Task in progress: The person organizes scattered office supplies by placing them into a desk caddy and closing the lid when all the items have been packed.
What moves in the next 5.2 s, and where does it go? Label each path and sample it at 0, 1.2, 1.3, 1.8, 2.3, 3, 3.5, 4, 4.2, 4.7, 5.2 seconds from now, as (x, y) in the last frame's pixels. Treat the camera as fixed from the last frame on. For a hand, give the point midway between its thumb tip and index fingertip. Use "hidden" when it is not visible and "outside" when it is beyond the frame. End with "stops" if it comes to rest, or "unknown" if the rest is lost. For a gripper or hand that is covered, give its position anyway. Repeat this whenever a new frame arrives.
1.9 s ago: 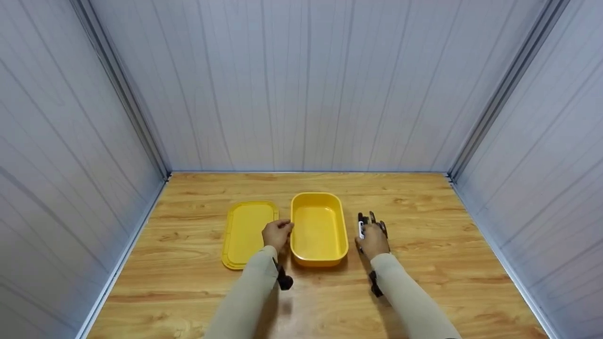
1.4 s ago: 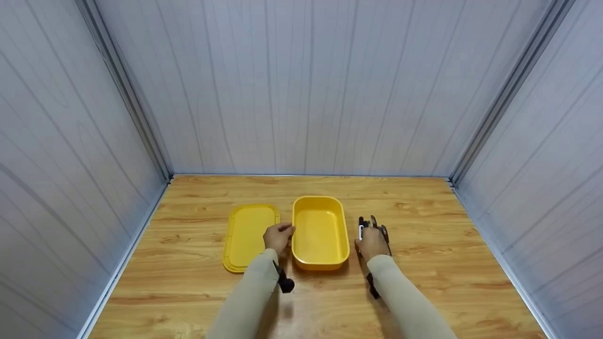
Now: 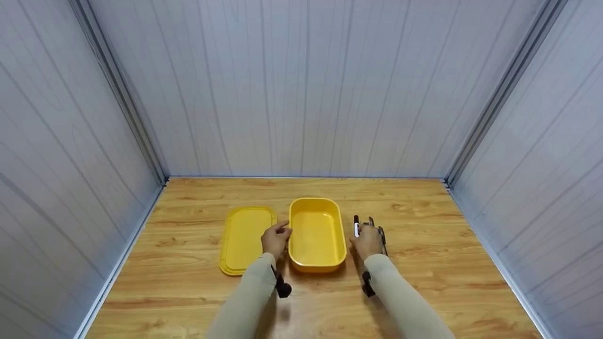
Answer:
white marker with black cap: (357, 234) (349, 226) (348, 226) (341, 225) (332, 225) (317, 226) (309, 230) (306, 235) (305, 236) stops
right hand: (350, 235) (343, 225) (341, 224) (336, 226) (326, 224) (312, 226) (305, 230) (302, 236) stops

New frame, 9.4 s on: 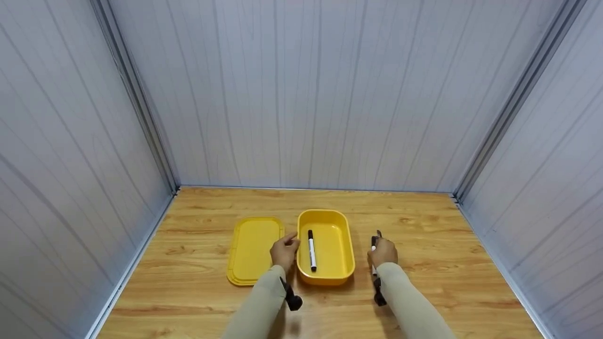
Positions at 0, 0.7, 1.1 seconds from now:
white marker with black cap: (374, 255) (376, 241) (377, 230)
right hand: (369, 251) (370, 235) (372, 224)

